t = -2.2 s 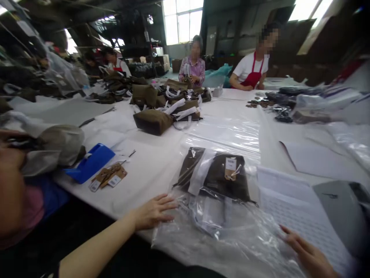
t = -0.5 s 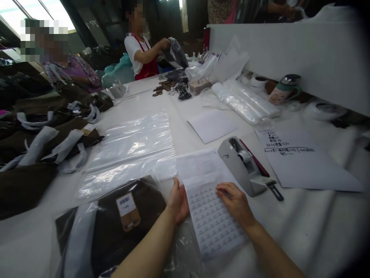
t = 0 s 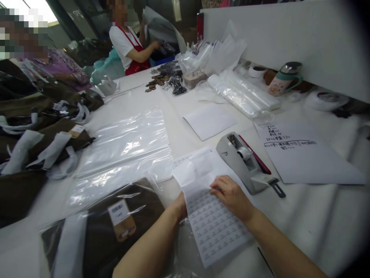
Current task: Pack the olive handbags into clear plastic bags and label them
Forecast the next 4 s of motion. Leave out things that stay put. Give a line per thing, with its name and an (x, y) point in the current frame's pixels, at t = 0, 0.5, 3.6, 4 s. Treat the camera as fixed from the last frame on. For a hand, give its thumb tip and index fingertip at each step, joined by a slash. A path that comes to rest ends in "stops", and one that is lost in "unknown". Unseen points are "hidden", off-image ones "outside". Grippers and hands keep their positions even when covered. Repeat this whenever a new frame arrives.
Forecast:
olive handbag in clear plastic bag: (101, 236) (101, 236) outside outside
right hand: (212, 189)/(211, 189) (216, 193)/(218, 196) unknown

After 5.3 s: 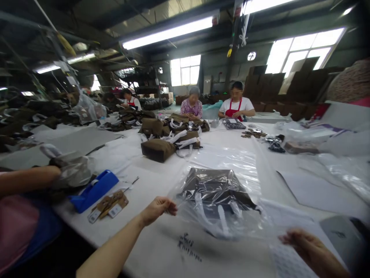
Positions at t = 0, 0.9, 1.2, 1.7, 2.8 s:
olive handbag in clear plastic bag: (216, 192) (215, 209) stops
left hand: (172, 200)/(177, 208) (192, 206)/(191, 209) (201, 209)/(201, 211) (210, 223)/(208, 211) (209, 224)/(204, 211)
right hand: (292, 231)/(287, 236) outside outside outside unknown

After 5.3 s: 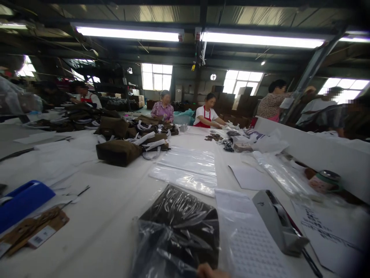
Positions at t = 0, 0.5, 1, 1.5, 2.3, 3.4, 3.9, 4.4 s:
olive handbag in clear plastic bag: (180, 230) (179, 235) (177, 241) (174, 248) (181, 227) hidden hidden (187, 221)

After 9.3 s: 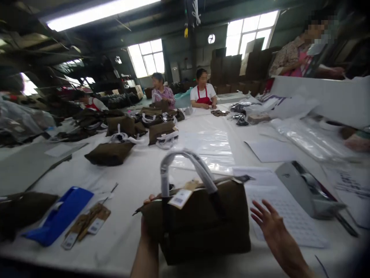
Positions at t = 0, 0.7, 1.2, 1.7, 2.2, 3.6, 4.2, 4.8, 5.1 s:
olive handbag with wrapped handles: hidden outside outside (208, 219) (207, 223) (203, 206) (207, 219) (208, 183) (208, 183)
right hand: (276, 220)/(261, 206) (279, 225)/(269, 231) (249, 248)/(249, 244) (233, 215)/(236, 190) (228, 225)/(219, 213) (203, 213)/(201, 196) (210, 219)/(203, 200) (212, 166)/(209, 160) (207, 165)/(209, 161)

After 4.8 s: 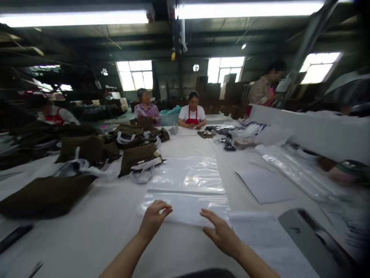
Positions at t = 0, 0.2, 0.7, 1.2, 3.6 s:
clear plastic bag: (185, 197) (183, 192) (188, 176) (188, 194) hidden
left hand: (170, 209)/(171, 209) (175, 198)/(174, 199) (164, 183)/(170, 186) (165, 217)/(162, 218) outside
right hand: (206, 226)/(202, 213) (198, 213)/(201, 205) (212, 180)/(209, 182) (218, 228)/(217, 220) outside

